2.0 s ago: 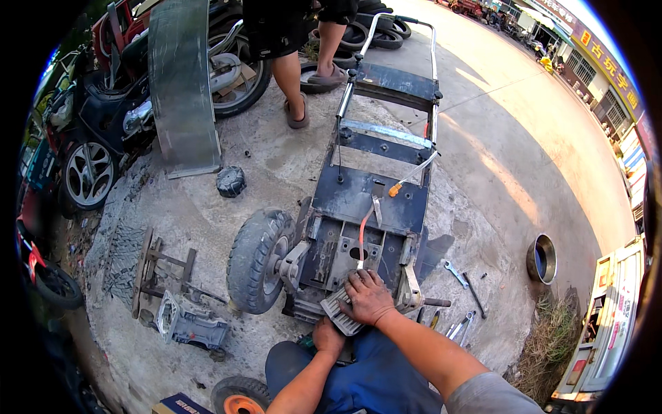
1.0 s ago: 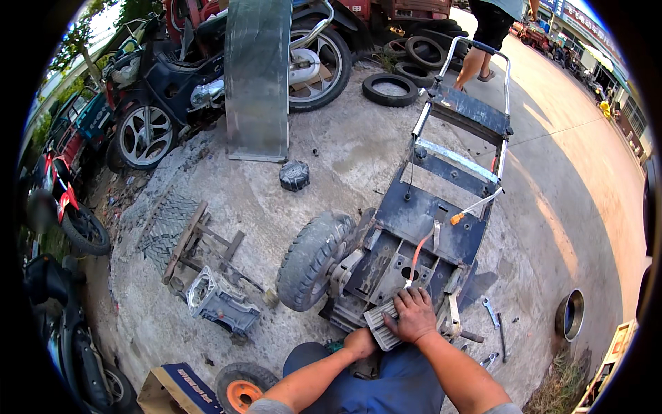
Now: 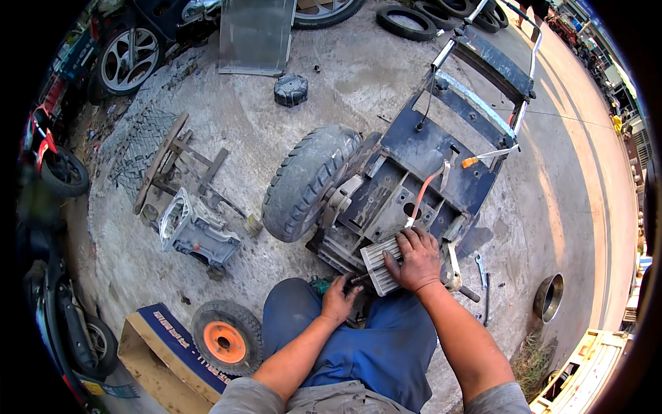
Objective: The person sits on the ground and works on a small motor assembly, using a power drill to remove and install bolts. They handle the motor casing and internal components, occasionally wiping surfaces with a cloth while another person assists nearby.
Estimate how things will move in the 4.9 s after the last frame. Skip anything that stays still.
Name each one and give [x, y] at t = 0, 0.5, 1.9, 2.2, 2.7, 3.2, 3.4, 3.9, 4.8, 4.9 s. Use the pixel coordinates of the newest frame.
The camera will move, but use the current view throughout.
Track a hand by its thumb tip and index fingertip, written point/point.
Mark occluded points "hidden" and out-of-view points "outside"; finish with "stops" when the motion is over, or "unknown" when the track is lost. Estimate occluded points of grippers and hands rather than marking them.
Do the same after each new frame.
silver finned electric motor: [387, 264] [383, 260] [379, 259] [374, 248] [380, 247] [379, 246] [378, 248] [377, 246] [386, 252] [386, 249]
left hand: [357, 287]/[352, 274] [357, 283]/[349, 271] [353, 273]/[349, 275] [354, 266]/[351, 268] [357, 266]/[353, 262] [357, 271]/[349, 262] [354, 267]/[346, 261] [352, 265]/[347, 266] [366, 260]/[364, 261] [367, 258]/[365, 259]
right hand: [388, 255]/[400, 236] [382, 254]/[395, 235] [376, 255]/[391, 235] [376, 250]/[389, 237] [370, 252]/[383, 239] [370, 252]/[382, 240] [370, 252]/[382, 239] [368, 254]/[381, 237] [386, 252]/[397, 233] [388, 254]/[398, 233]

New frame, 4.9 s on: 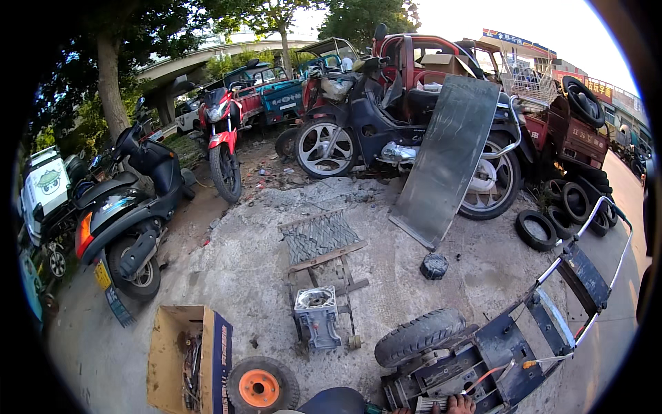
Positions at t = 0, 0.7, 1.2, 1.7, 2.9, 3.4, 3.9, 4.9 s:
left hand: [413, 409]/[411, 410] outside/[414, 412] outside outside [418, 405]/[416, 397] [447, 405]/[445, 396] [446, 405]/[445, 394] [451, 399]/[447, 393]
right hand: [437, 406]/[452, 396] [442, 403]/[457, 393] [440, 405]/[455, 396] [438, 405]/[453, 395] [441, 403]/[456, 395] outside/[463, 406] [462, 410]/[466, 403] outside/[463, 408]

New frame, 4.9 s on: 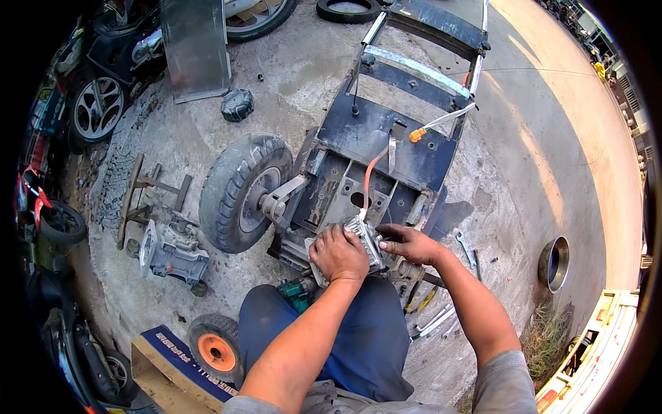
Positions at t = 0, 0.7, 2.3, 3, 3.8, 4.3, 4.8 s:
silver finned electric motor: [354, 248] [352, 248] [354, 251] [346, 259] [346, 265] [345, 260] [354, 255]
left hand: [347, 233]/[339, 227] [344, 231]/[336, 227] [351, 237]/[342, 227] [351, 254]/[341, 240] [371, 266]/[355, 246] [355, 257]/[344, 241] [342, 252]/[335, 238]
right hand: [380, 245]/[377, 229] [380, 255]/[378, 228] [388, 223]/[391, 224] [375, 237]/[378, 236] [373, 222]/[386, 230] [430, 251]/[434, 254] [410, 295]/[416, 280]

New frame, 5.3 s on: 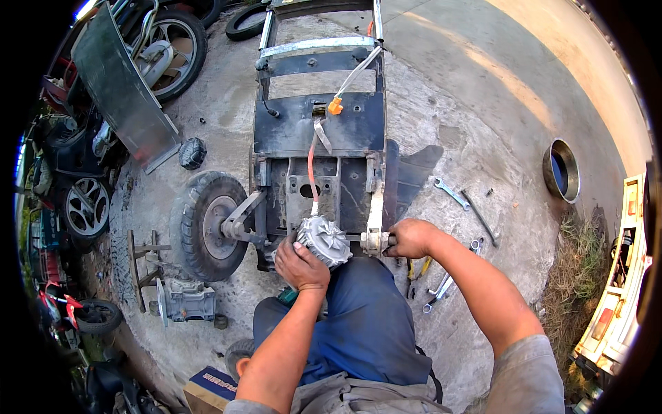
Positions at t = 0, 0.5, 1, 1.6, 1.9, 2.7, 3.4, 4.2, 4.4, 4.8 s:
left hand: [298, 243]/[292, 234] [302, 239]/[293, 232] [316, 212]/[307, 216] [280, 265]/[274, 258] [320, 274]/[313, 260] [328, 268]/[329, 267] [325, 270]/[328, 270] [320, 277]/[313, 271] [312, 278]/[308, 273] [310, 276]/[309, 272]
right hand: [388, 254]/[394, 244] [388, 253]/[391, 235] [386, 239]/[378, 210] [302, 230]/[307, 205] [306, 232]/[311, 209] [304, 234]/[308, 211] stops

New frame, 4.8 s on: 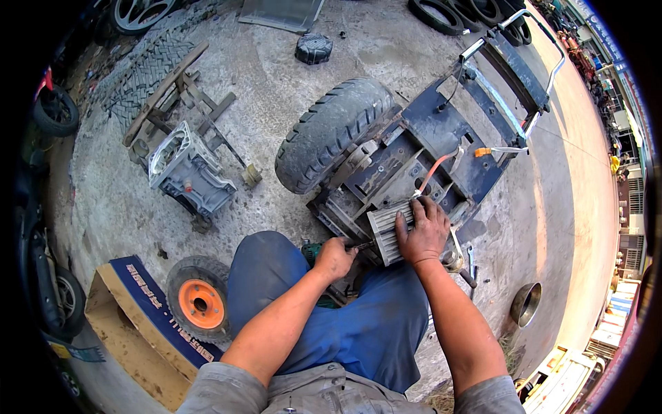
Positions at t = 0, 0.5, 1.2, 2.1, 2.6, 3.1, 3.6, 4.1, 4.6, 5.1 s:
left hand: [356, 250]/[351, 244] [354, 250]/[354, 245] [346, 234]/[338, 233] [364, 247]/[361, 241] [368, 254]/[358, 242] [355, 243]/[351, 241] [357, 237]/[352, 235] [364, 232]/[361, 233] stops

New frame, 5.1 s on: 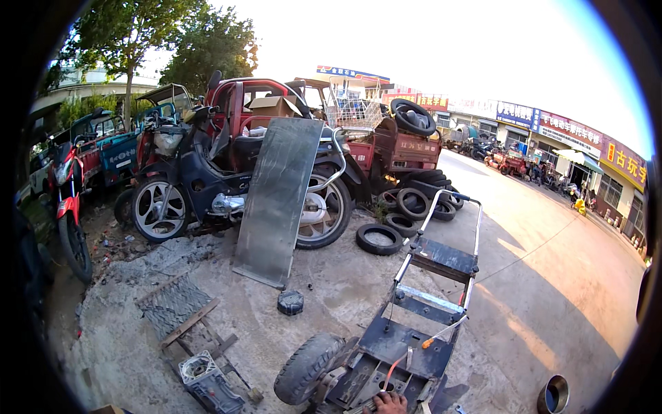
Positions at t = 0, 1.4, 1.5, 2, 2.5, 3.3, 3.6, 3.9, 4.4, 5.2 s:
silver finned electric motor: [365, 409] outside outside outside [382, 407] outside stops

